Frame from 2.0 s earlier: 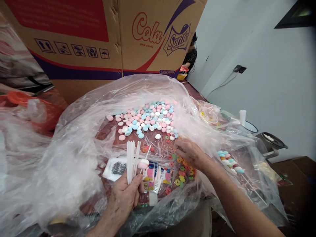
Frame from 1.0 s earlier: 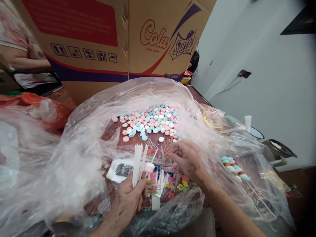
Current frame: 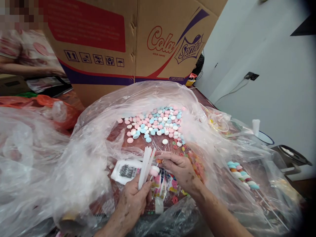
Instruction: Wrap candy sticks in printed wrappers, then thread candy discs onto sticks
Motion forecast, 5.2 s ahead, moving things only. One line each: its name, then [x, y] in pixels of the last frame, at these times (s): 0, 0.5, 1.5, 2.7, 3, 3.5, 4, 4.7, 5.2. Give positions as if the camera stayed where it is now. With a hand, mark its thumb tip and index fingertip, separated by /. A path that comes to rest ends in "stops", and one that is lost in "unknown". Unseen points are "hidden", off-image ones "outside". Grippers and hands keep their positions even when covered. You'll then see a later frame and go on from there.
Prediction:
bunch of white sticks: [145, 167] [141, 166] [141, 166] [142, 166] [146, 167] [145, 166] [141, 165] [138, 166] [139, 166]
orange candy ring: [159, 161] [154, 165] [155, 163] [155, 164] [157, 165] [156, 165] [154, 165] stops
white candy disc: [165, 142] [165, 142] hidden [164, 148] [163, 151] [160, 155] [153, 164] [153, 161] [154, 161]
pink candy disc: hidden hidden hidden hidden [165, 147] [161, 151] [159, 154] [155, 157] [155, 157]
left hand: [153, 180]/[150, 186] [152, 178]/[150, 184] [151, 178]/[150, 184] [152, 179]/[149, 187] [153, 179]/[149, 187] [150, 179]/[149, 185] [151, 177]/[149, 182] [150, 177]/[146, 191] [151, 177]/[147, 194]
right hand: [162, 161]/[156, 159] [174, 140]/[169, 138] unknown

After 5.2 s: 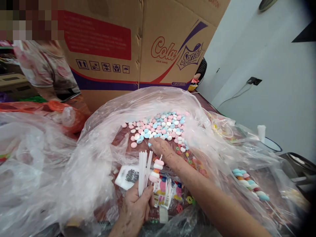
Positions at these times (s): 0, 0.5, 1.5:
blue candy disc: [150, 144] [159, 146] [163, 157]
left hand: [155, 184]/[151, 201] [154, 183]/[152, 188] [155, 184]/[155, 185]
right hand: [153, 146]/[150, 148] [159, 146]/[157, 145] [163, 156]/[158, 151]

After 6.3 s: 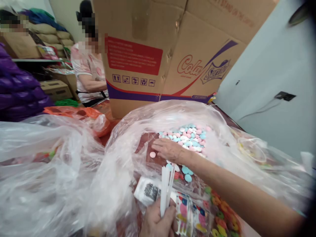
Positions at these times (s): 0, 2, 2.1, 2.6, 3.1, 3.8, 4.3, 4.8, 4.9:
bunch of white sticks: [165, 189] [175, 196] [167, 185] [157, 181] [157, 183] [157, 182] [158, 183] [164, 187] [166, 189]
white candy skewer stick: hidden [193, 198] [188, 189] [177, 185] [176, 188] [176, 188] [176, 188] [182, 191] [184, 193]
left hand: [177, 203]/[176, 213] [199, 219]/outside [189, 204]/[185, 232] [174, 197]/[169, 205] [174, 201]/[168, 201] [173, 202]/[168, 199] [173, 202]/[169, 200] [177, 207]/[173, 204] [179, 209]/[175, 206]
right hand: [157, 153]/[154, 152] [196, 205]/[191, 216] [190, 196]/[187, 210] [206, 173]/[201, 171] [199, 175]/[197, 179] [190, 178]/[188, 179] [190, 181]/[186, 182] [199, 176]/[198, 176] [200, 177]/[200, 177]

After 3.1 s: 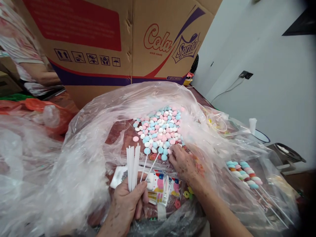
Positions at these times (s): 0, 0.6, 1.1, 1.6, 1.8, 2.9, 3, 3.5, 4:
bunch of white sticks: [132, 168] [133, 167] [133, 168] [140, 170] [142, 171] [139, 170] [139, 170] [139, 170] hidden
white candy skewer stick: [151, 169] [151, 168] [151, 168] [157, 169] [159, 171] [155, 170] [156, 170] [155, 171] hidden
blue candy disc: hidden hidden hidden [169, 156] [170, 156] [164, 156] [164, 156] [162, 158] [149, 177]
pink candy disc: hidden hidden hidden [172, 152] [173, 152] [167, 153] [167, 153] [165, 155] hidden
left hand: [148, 180]/[145, 181] [147, 180]/[145, 179] [147, 181]/[146, 179] [151, 184]/[150, 182] [153, 185]/[151, 183] [149, 182]/[149, 179] stops
right hand: [174, 153]/[173, 155] [166, 157]/[165, 158] [167, 159]/[164, 161] [172, 153]/[171, 154] [172, 154]/[172, 154] [166, 155]/[164, 154] [166, 155]/[164, 154] [166, 158]/[160, 155] [154, 178]/[147, 169]

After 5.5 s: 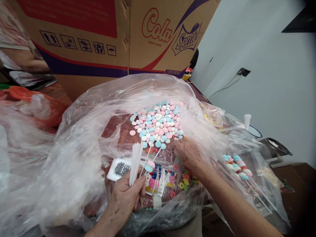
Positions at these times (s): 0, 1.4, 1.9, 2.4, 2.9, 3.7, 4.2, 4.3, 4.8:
pair of blue candy discs: hidden hidden hidden [168, 148] [167, 148] [165, 147] [164, 150] [163, 151] [155, 161]

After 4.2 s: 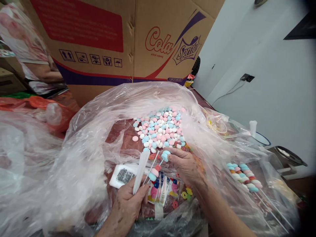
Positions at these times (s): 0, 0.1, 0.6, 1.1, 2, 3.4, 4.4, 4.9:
white candy skewer stick: [156, 171] [156, 171] [154, 173] [153, 171] [153, 172] [156, 173] [157, 179] [154, 174]
blue candy disc: [152, 176] [152, 176] [151, 178] [149, 177] [149, 177] [152, 179] [153, 184] [150, 180]
pink candy disc: [155, 172] [155, 172] [153, 174] [151, 174] [152, 173] [155, 176] [156, 181] [153, 175]
pair of blue candy discs: [165, 156] [164, 157] [157, 167] [157, 164] [157, 163] [160, 166] [161, 175] [158, 167]
left hand: [150, 183]/[150, 180] [150, 183]/[149, 180] [151, 183]/[149, 180] [150, 183]/[147, 182] [150, 183]/[147, 182] [151, 185]/[150, 182] [151, 187]/[153, 186] [150, 185]/[148, 185]
right hand: [167, 156]/[164, 150] [165, 158]/[161, 152] [159, 168]/[150, 161] [187, 153]/[180, 152] [179, 157]/[176, 159] [173, 159]/[170, 158] [165, 177]/[160, 175] [172, 144]/[170, 145]

